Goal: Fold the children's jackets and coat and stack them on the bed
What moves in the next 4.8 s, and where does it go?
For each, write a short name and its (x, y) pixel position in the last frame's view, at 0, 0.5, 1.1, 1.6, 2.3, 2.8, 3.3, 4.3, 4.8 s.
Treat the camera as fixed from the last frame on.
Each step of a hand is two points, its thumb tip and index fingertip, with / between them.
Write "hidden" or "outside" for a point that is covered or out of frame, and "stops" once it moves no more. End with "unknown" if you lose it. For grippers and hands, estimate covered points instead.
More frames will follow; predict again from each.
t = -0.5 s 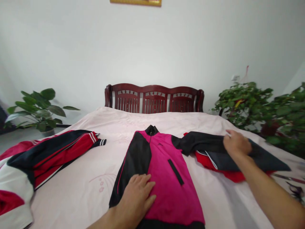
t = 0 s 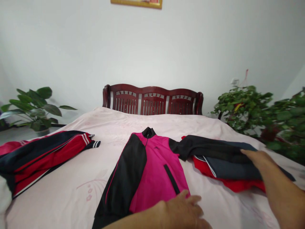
pink and black zip jacket: (152, 177) (145, 173) (134, 184) (139, 178) (141, 169) (141, 179) (139, 185) (137, 188) (138, 188)
left hand: outside (178, 219)/(181, 213) (145, 165)/(154, 167) (143, 173)/(146, 165) (151, 198)/(153, 176) (146, 212)/(141, 179) (142, 211)/(155, 203) (141, 198)/(142, 194) (141, 228)/(147, 203)

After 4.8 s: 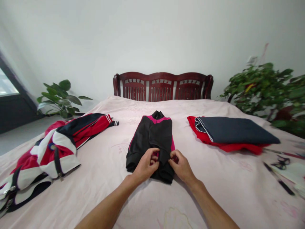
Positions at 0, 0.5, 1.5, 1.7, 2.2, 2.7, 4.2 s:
pink and black zip jacket: (153, 144) (153, 144) (153, 145) (153, 145) (153, 145) (153, 145) (155, 137)
left hand: (157, 163)/(160, 151) (152, 156)/(159, 148) (159, 176)/(166, 171) (159, 179)/(166, 172) (132, 156)/(140, 150) (123, 162)/(136, 154) (140, 131)/(141, 127)
right hand: (170, 160)/(171, 158) (173, 158)/(172, 158) (176, 167)/(168, 165) (178, 169)/(166, 161) (171, 166)/(163, 159) (182, 171)/(166, 160) (166, 130)/(168, 124)

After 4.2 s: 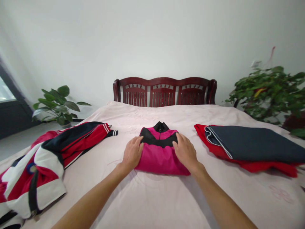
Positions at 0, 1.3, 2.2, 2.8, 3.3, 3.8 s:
pink and black zip jacket: (161, 151) (161, 180) (159, 156) (160, 155) (158, 169) (155, 168)
left hand: (143, 144)/(144, 138) (115, 184)/(131, 173) (157, 151)/(156, 143) (158, 163)/(162, 156) (144, 159)/(145, 158) (142, 161)/(138, 155)
right hand: (173, 143)/(175, 135) (209, 206)/(186, 188) (163, 147)/(165, 141) (165, 142)/(167, 141) (163, 151)/(167, 157) (161, 145)/(160, 152)

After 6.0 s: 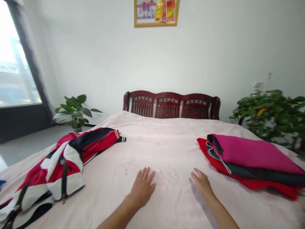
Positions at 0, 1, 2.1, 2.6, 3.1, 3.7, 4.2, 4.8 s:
red jacket with navy sleeves and white shoulders: (77, 151) (75, 154) (150, 162) (185, 151) (162, 153) (158, 150) (157, 164) (162, 164)
left hand: (155, 183)/(155, 173) (71, 175)/(77, 162) (148, 155)/(151, 151) (128, 122)/(131, 119) (132, 124)/(131, 117) (135, 160)/(139, 154) (122, 181)/(130, 176) (123, 160)/(123, 153)

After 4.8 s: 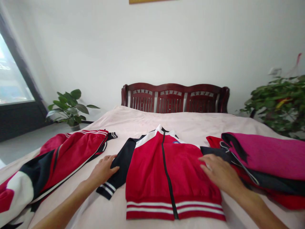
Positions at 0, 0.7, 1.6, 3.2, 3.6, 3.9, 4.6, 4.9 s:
red jacket with navy sleeves and white shoulders: (167, 170) (165, 170) (164, 172) (163, 161) (163, 161) (162, 168) (162, 178) (162, 176)
left hand: (119, 167)/(119, 158) (114, 144)/(112, 141) (127, 163)/(130, 158) (130, 178)/(132, 175) (159, 206)/(162, 201) (157, 217)/(156, 224) outside outside
right hand: (202, 166)/(199, 164) (169, 176)/(162, 173) (207, 167)/(203, 162) (190, 189)/(183, 186) (188, 182)/(181, 178) (188, 192)/(178, 189) (159, 166)/(158, 156) (169, 203)/(163, 180)

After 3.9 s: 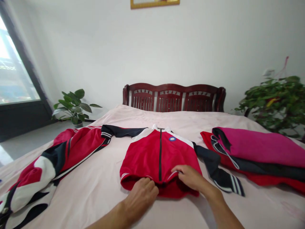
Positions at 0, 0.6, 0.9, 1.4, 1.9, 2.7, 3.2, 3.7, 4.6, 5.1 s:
red jacket with navy sleeves and white shoulders: (160, 159) (160, 168) (160, 165) (162, 162) (162, 164) (162, 164) (162, 164) (161, 160) (161, 165) (160, 166)
left hand: (155, 191)/(154, 196) (154, 212)/(150, 217) (148, 218)/(150, 218) (151, 215)/(148, 218) (150, 181)/(152, 173) (141, 156)/(143, 154) (146, 146)/(143, 141) (110, 130)/(104, 125) (132, 150)/(134, 147) (128, 173)/(129, 161)
right hand: (180, 173)/(172, 172) (157, 155)/(157, 148) (164, 180)/(160, 165) (206, 199)/(189, 185) (173, 175)/(171, 163) (179, 152)/(177, 149) (183, 147)/(183, 143) (174, 149)/(172, 143) (158, 145)/(159, 142) (162, 130)/(162, 128)

